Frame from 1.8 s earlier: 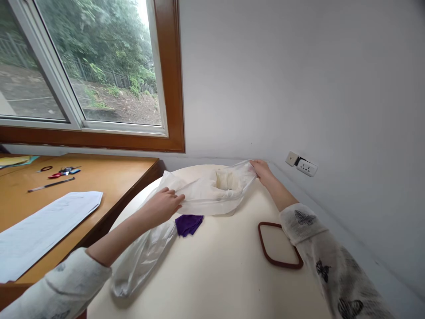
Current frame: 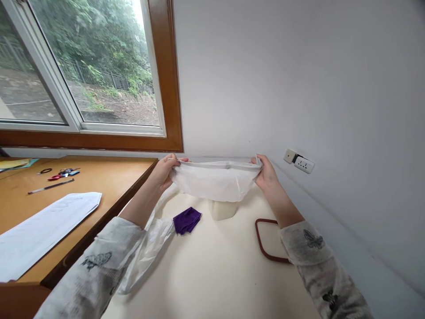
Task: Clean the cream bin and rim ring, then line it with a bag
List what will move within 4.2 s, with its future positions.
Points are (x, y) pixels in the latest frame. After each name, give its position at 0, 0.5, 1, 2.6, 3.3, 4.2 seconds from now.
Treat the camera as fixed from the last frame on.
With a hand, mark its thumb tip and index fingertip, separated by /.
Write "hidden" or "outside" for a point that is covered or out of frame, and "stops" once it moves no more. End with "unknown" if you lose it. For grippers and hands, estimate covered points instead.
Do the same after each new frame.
white plastic bin liner with scraps inside: (216, 179) (219, 185) (214, 166) (216, 169) (227, 164) (265, 154)
small cream bin: (224, 206) (224, 206) (224, 206) (214, 210) (222, 205) (233, 200)
left hand: (182, 164)/(174, 162) (210, 176)/(206, 175) (213, 149)/(224, 153) (224, 149)/(222, 152) (227, 201)/(202, 174) (237, 202)/(231, 181)
right hand: (256, 155)/(259, 162) (234, 169)/(236, 172) (206, 173)/(214, 150) (209, 176)/(209, 176) (230, 150)/(219, 155) (287, 109)/(269, 125)

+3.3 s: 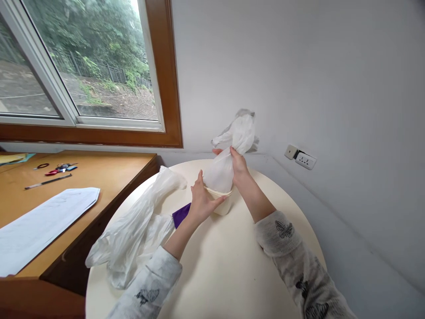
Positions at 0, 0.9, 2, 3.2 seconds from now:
white plastic bin liner with scraps inside: (227, 159) (268, 148) (218, 211) (225, 199)
small cream bin: (221, 201) (232, 196) (203, 175) (203, 175)
left hand: (226, 197)/(201, 170) (237, 198)/(230, 177) (229, 205)/(230, 204) (195, 205)/(201, 199)
right hand: (230, 145)/(219, 150) (293, 99)/(273, 117) unknown

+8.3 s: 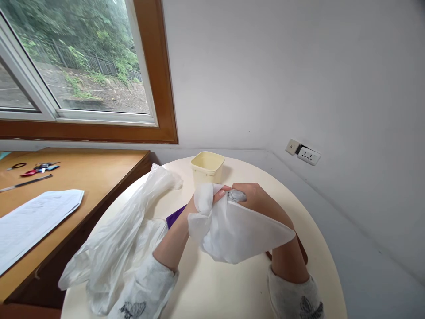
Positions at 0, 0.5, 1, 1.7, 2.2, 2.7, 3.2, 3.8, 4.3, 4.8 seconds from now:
white plastic bin liner with scraps inside: (232, 228) (228, 235) (228, 223) (222, 221) (219, 221) (211, 222) (213, 223) (209, 222) stops
left hand: (227, 192)/(231, 191) (230, 190)/(232, 194) (231, 200)/(222, 200) (227, 202)/(221, 204) (222, 201)/(218, 205) (212, 201)/(215, 206) (212, 204)/(217, 208) (217, 200)/(218, 206) (216, 200)/(215, 205) (215, 188)/(218, 190)
right hand: (236, 203)/(241, 208) (229, 204)/(232, 208) (233, 197)/(227, 191) (227, 194)/(223, 198) (232, 196)/(224, 199) (210, 203)/(214, 200) (222, 200)/(223, 201) (225, 194)/(215, 186) (224, 193)/(213, 190) (223, 197)/(215, 186)

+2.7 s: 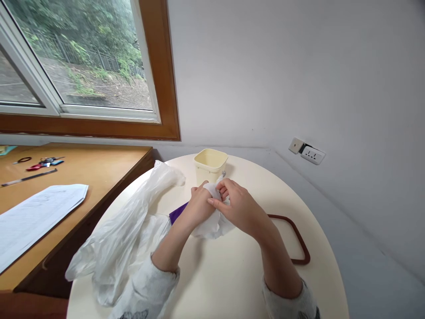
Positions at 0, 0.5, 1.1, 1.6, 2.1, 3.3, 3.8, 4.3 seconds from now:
white plastic bin liner with scraps inside: (214, 219) (216, 220) (213, 218) (212, 215) (213, 215) (226, 228) (230, 218) (230, 222)
left hand: (216, 198)/(219, 203) (216, 201)/(220, 205) (221, 197)/(222, 203) (220, 197)/(220, 202) (220, 185)/(223, 187) (231, 206)/(235, 199) (224, 206)/(215, 201) (240, 205)/(237, 199)
right hand: (215, 200)/(218, 197) (226, 198)/(227, 198) (229, 192)/(219, 183) (228, 190)/(217, 187) (227, 194)/(220, 183) (225, 196)/(230, 196) (240, 176)/(240, 179) (239, 176)/(240, 181)

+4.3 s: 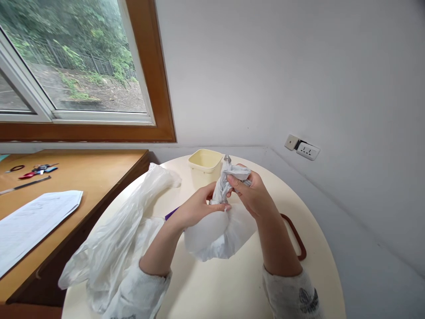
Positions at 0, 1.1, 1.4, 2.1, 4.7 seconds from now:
white plastic bin liner with scraps inside: (220, 222) (223, 219) (220, 219) (226, 223) (219, 207)
left hand: (231, 205)/(229, 199) (226, 190)/(230, 207) unknown
right hand: (228, 176)/(229, 181) (246, 163)/(246, 166) (250, 162)/(250, 164) (244, 166)/(243, 168) (228, 200)/(218, 193)

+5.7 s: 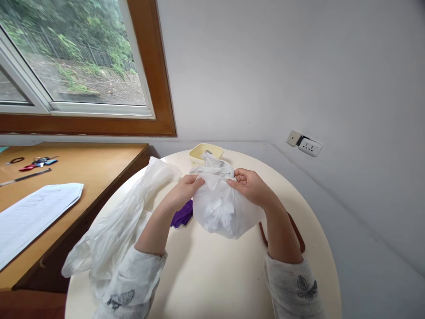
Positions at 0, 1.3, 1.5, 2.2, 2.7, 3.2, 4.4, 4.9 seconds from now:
white plastic bin liner with scraps inside: (222, 203) (244, 165) (244, 164) (244, 169) stops
purple cloth: (183, 214) (183, 214) (183, 214) (178, 216) (203, 220) (208, 229) (207, 227) (203, 231)
left hand: (208, 178)/(207, 191) (193, 173)/(193, 182) (192, 174)/(193, 183) (178, 197)/(178, 204) (181, 209)/(183, 215) (217, 242)/(215, 225) (193, 214)/(196, 217) (203, 220)/(207, 220)
right hand: (228, 182)/(229, 183) (245, 166)/(245, 161) (251, 163)/(254, 155) (188, 221)/(177, 216) (212, 218)/(209, 216) (217, 217)/(212, 221) (218, 218)/(220, 217) (210, 224)/(205, 222)

